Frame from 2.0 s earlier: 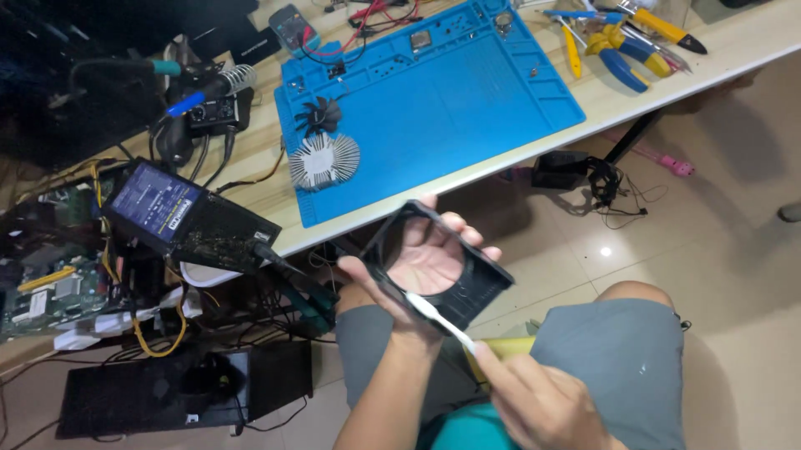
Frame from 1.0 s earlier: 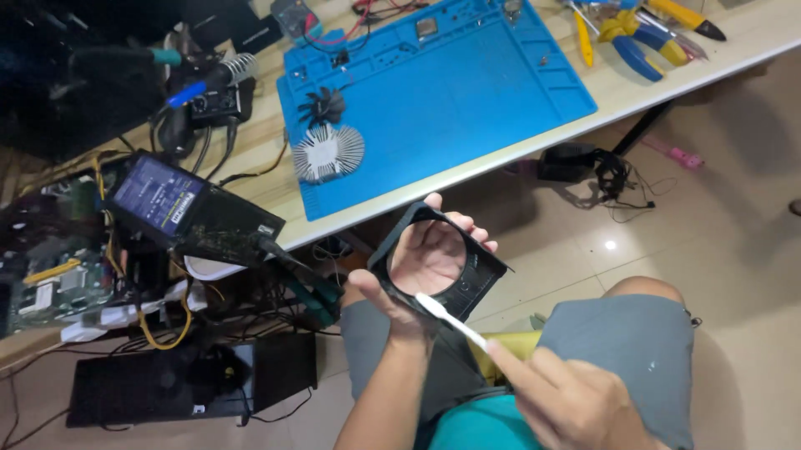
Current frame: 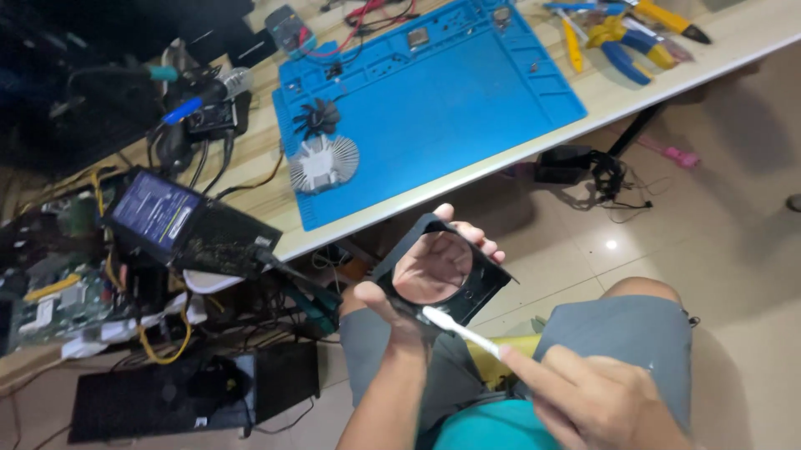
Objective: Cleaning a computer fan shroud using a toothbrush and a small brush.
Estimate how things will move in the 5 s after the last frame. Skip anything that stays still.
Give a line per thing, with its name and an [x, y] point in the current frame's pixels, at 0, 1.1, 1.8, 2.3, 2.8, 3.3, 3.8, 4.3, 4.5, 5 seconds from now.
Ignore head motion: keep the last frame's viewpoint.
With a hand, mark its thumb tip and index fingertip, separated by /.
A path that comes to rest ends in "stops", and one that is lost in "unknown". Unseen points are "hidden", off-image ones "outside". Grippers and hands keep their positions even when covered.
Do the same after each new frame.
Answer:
black plastic fan shroud: [441, 275] [465, 284] [441, 276] [454, 287] [456, 289] [435, 280] stops
white and blue toothbrush: [489, 346] [464, 336] [483, 349] [500, 334] [510, 331] [501, 346] [507, 334] [513, 325] [508, 309] [496, 308]
left hand: [356, 293]/[452, 213] [376, 283]/[473, 221] [379, 283]/[445, 218] [382, 291]/[471, 231] [382, 286]/[473, 237] [356, 294]/[425, 221] [370, 309]/[419, 226] [376, 306]/[418, 232] [386, 300]/[411, 235] [374, 302]/[413, 233]
right hand: [543, 385]/[509, 350] [488, 370]/[475, 341] [534, 395]/[503, 360] [548, 357]/[515, 333] [552, 351]/[522, 330] [546, 374]/[516, 347] [540, 364]/[523, 338] [548, 350]/[524, 328] [555, 336]/[527, 314] [525, 342]/[506, 315]

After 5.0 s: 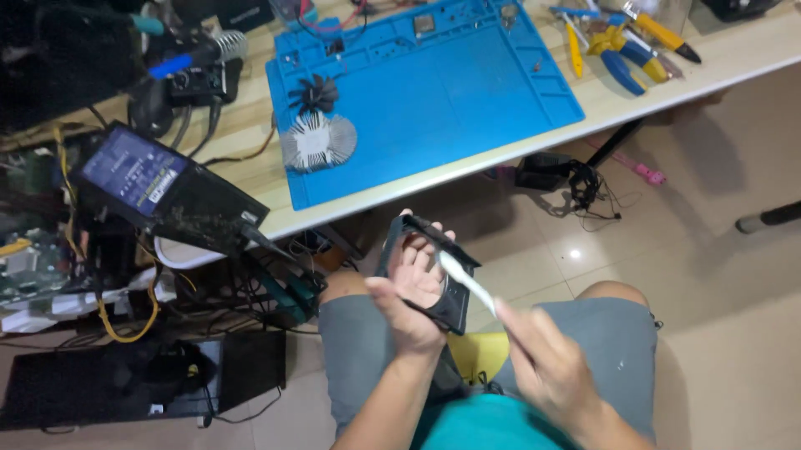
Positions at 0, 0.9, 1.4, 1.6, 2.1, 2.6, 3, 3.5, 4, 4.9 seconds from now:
black plastic fan shroud: [428, 271] [417, 268] [422, 271] [439, 270] [428, 270] [468, 286] [484, 294] [485, 321] [452, 287] [452, 290]
white and blue toothbrush: [488, 300] [507, 331] [528, 301] [514, 292] [549, 302] [524, 271] [539, 249] [493, 263] [502, 285] [508, 318]
left hand: [371, 286]/[411, 220] [332, 273]/[403, 210] [346, 262]/[413, 228] [366, 260]/[427, 235] [363, 267]/[412, 232] [423, 292]/[444, 238] [418, 270]/[476, 290] [467, 307]/[503, 315] [425, 287]/[466, 270] [422, 289]/[468, 259]
right hand: [514, 335]/[498, 308] [540, 364]/[520, 339] [562, 326]/[542, 307] [546, 319]/[526, 295] [573, 336]/[558, 314] [498, 299]/[509, 303] [519, 276]/[540, 287] [500, 284]/[510, 291] [519, 326]/[508, 286] [542, 360]/[520, 320]

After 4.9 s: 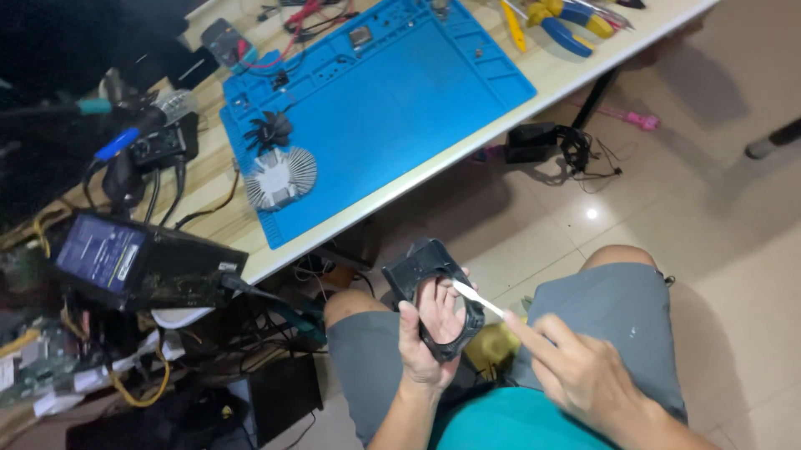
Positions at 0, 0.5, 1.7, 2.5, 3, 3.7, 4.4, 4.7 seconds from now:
black plastic fan shroud: [434, 297] [449, 287] [453, 290] [448, 289] [450, 284] [429, 289] [442, 277] [441, 277]
white and blue toothbrush: [499, 312] [494, 287] [511, 303] [536, 318] [529, 304] [536, 308] [507, 323] [550, 285]
left hand: [402, 305]/[447, 261] [444, 298]/[464, 261] [447, 291]/[466, 282] [445, 290]/[460, 278] [444, 300]/[458, 267] [406, 313]/[446, 255] [443, 301]/[454, 260] [432, 302]/[451, 249]
right hand: [542, 348]/[510, 314] [530, 320]/[504, 292] [556, 329]/[520, 309] [578, 358]/[539, 316] [576, 342]/[532, 303] [594, 353]/[545, 315] [539, 375]/[512, 327] [597, 324]/[543, 284]

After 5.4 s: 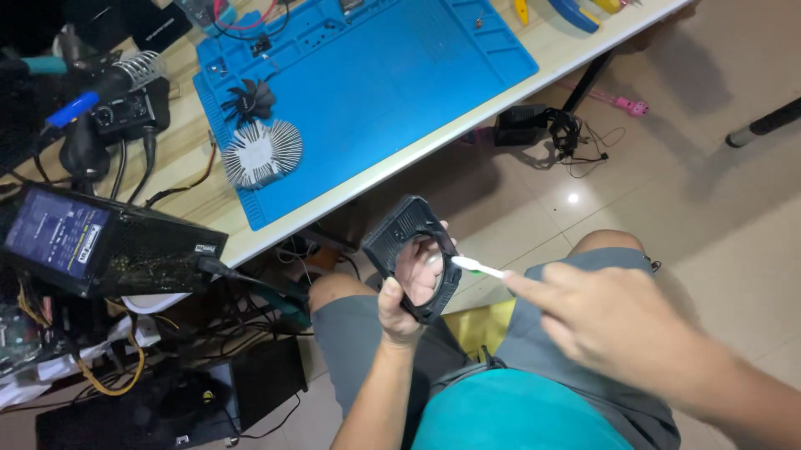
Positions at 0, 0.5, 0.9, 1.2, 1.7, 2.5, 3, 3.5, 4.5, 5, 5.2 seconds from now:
black plastic fan shroud: [412, 259] [400, 255] [407, 256] [410, 259] [412, 264] [408, 262] [393, 265] [394, 259] [391, 270] [445, 299] [449, 312]
white and blue toothbrush: [511, 278] [551, 261] [493, 289] [502, 287] [502, 301] [518, 279] [508, 288] [476, 296] [510, 240] [468, 217] [450, 236]
left hand: [395, 282]/[425, 229] [373, 277]/[408, 222] [395, 288]/[420, 223] [404, 296]/[422, 226] [402, 302]/[428, 227] [387, 292]/[417, 226] [367, 312]/[404, 226] [404, 292]/[399, 225] [372, 312]/[400, 235] [318, 343]/[424, 265] [420, 298]/[477, 286]
right hand: [548, 318]/[511, 278] [599, 317]/[553, 265] [535, 330]/[493, 283] [543, 330]/[505, 286] [552, 338]/[503, 298] [578, 311]/[523, 279] [559, 312]/[513, 285] [511, 331]/[478, 299] [508, 284]/[502, 262] [476, 251]/[463, 253] [474, 262]/[461, 263]

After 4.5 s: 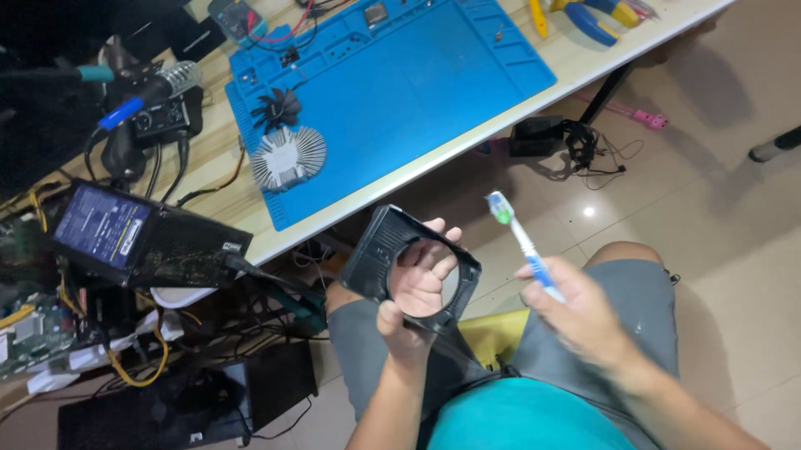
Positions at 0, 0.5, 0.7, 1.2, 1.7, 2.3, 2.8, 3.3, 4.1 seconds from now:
black plastic fan shroud: [411, 270] [460, 303] [465, 315] [464, 321] [465, 320] [463, 309] [463, 317] [462, 315] [466, 305]
white and blue toothbrush: [526, 246] [485, 223] [466, 242] [547, 306] [533, 274] [523, 283] [533, 289] [517, 283] [550, 277]
left hand: [391, 310]/[419, 237] [340, 338]/[442, 268] [437, 300]/[493, 291] [442, 300]/[477, 286] [439, 299]/[483, 275] [429, 293]/[476, 260] [429, 294]/[479, 268] [426, 291]/[484, 262] [435, 289]/[463, 262]
right hand: [524, 289]/[518, 268] [492, 256]/[479, 258] [490, 267]/[477, 268] [589, 316]/[551, 294] [588, 287]/[548, 258] [561, 312]/[533, 279] [569, 316]/[540, 281] [549, 308]/[525, 276] [587, 305]/[560, 268]

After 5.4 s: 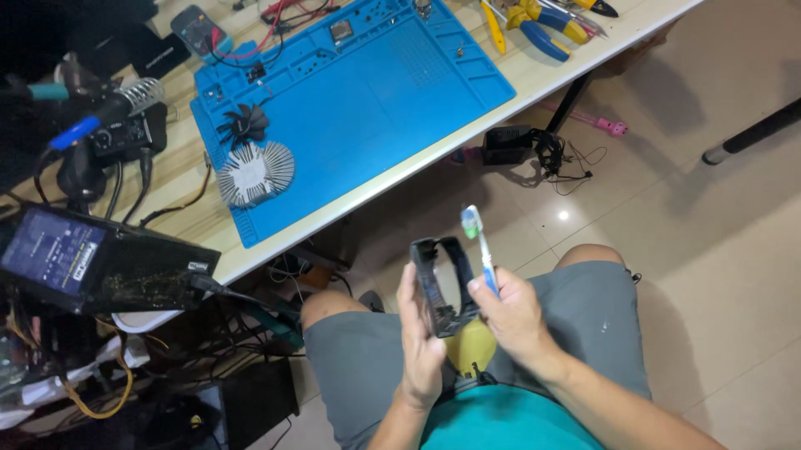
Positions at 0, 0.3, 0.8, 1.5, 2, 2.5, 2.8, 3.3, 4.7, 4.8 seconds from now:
black plastic fan shroud: [444, 286] [413, 313] [409, 293] [391, 300] [386, 298] [394, 288] [400, 286] [411, 281] [422, 277] [418, 276]
white and blue toothbrush: [484, 254] [456, 290] [510, 307] [491, 339] [490, 339] [450, 351] [443, 344] [478, 342] [443, 317] [436, 317]
left hand: [442, 338]/[414, 266] [414, 373]/[407, 256] [361, 343]/[428, 248] [389, 361]/[381, 246] [359, 360]/[387, 243] [327, 336]/[409, 242] [329, 326]/[422, 244] [355, 303]/[442, 255] [356, 283]/[442, 238] [351, 281]/[440, 236]
right hand: [474, 282]/[480, 298] [455, 314]/[478, 329] [536, 310]/[519, 296] [522, 362]/[510, 332] [514, 355]/[505, 330] [504, 373]/[460, 342] [495, 374]/[451, 341] [533, 367]/[485, 339] [487, 356]/[450, 319] [478, 361]/[444, 317]

